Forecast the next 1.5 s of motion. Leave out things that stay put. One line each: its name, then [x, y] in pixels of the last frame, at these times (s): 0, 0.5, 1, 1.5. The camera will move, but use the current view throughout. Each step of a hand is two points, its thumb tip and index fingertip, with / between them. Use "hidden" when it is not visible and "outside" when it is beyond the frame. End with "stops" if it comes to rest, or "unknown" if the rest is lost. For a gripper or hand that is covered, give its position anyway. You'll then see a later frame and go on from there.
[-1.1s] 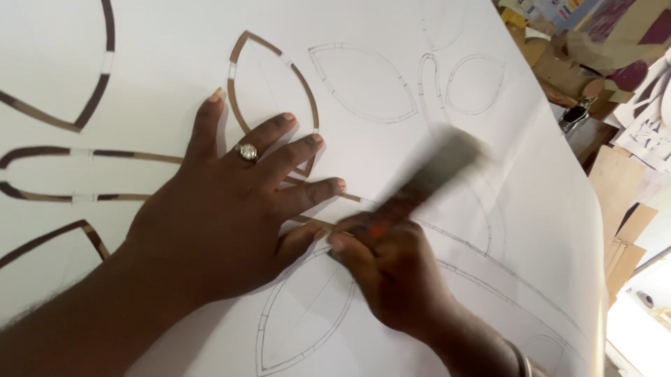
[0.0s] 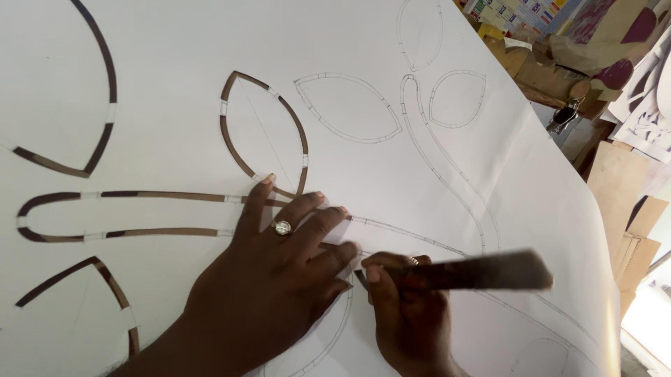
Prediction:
long dark-handled cutting knife: [461, 274] [441, 237] [451, 248] [484, 285]
left hand: [346, 285]/[343, 250] [320, 271]/[323, 235] [325, 282]/[334, 249] [324, 295]/[335, 281]
right hand: [367, 269]/[363, 263] [356, 249]/[352, 254] [363, 273]/[357, 273] [391, 282]/[380, 279]

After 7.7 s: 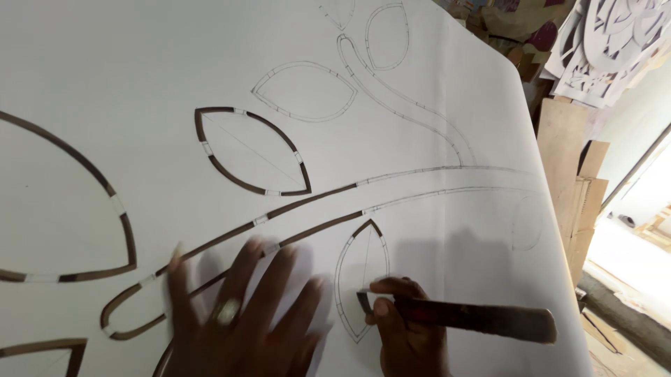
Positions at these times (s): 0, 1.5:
long dark-handled cutting knife: [459, 316] [429, 182]
left hand: [327, 327]/[320, 271] [327, 279]/[322, 235]
right hand: [380, 297]/[378, 286] [366, 251]/[366, 251]

